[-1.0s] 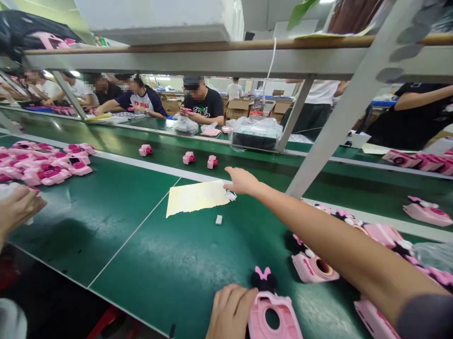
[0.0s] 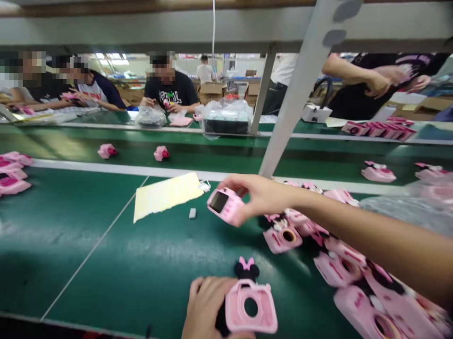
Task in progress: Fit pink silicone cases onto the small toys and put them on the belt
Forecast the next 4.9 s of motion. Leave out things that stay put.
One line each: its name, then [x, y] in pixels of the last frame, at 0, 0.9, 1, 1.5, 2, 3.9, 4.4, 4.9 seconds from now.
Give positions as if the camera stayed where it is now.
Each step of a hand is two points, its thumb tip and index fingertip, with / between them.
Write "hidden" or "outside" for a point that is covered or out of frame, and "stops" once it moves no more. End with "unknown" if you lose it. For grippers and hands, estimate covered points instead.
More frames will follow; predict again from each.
pink silicone Minnie case: [251, 305] outside outside [265, 312] [279, 334] [368, 161] [348, 168] [336, 173]
pink toy camera: [225, 204] outside outside [265, 333] outside [355, 165] hidden hidden
left hand: outside/[244, 289] outside/[255, 295] outside/[253, 293] outside/[252, 289] outside/[254, 302] unknown
right hand: [231, 227]/[218, 194] outside outside/[283, 336] outside/[255, 302] outside/[289, 327] [352, 154]/[340, 159] unknown

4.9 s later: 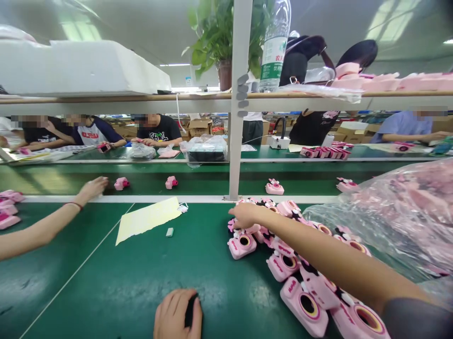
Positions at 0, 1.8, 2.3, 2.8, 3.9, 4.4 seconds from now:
pink silicone Minnie case: [242, 245] [208, 293] [210, 297] [213, 302] [212, 294] [213, 305]
pink toy camera: [171, 183] [171, 183] [175, 183] [172, 205] [203, 312] [210, 334]
left hand: [195, 302]/[197, 294] [198, 311]/[193, 284] unknown
right hand: [235, 229]/[230, 219] [188, 220]/[187, 204] [174, 190]/[178, 178] [178, 216]/[185, 201] [220, 305]/[212, 280] [223, 326]/[223, 297]

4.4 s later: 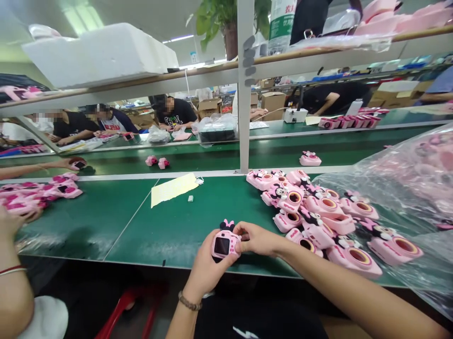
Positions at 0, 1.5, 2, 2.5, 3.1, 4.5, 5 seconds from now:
pink silicone Minnie case: [226, 239] [290, 164] [278, 156] [289, 158] stops
pink toy camera: [224, 247] [284, 162] hidden hidden hidden hidden hidden
pink silicone Minnie case: [260, 179] [260, 179] [260, 179] [252, 175] [218, 219] [223, 231] [225, 233]
pink toy camera: [163, 163] [163, 163] [163, 163] [163, 163] [163, 163] [163, 163] [181, 163]
left hand: [234, 252]/[222, 231] [222, 238]/[214, 226] unknown
right hand: [235, 251]/[234, 237] [286, 160]/[277, 164] [271, 159]/[283, 156] [263, 190]/[250, 182] [223, 225]/[219, 209] [189, 174]/[191, 163] [177, 169]/[180, 160]

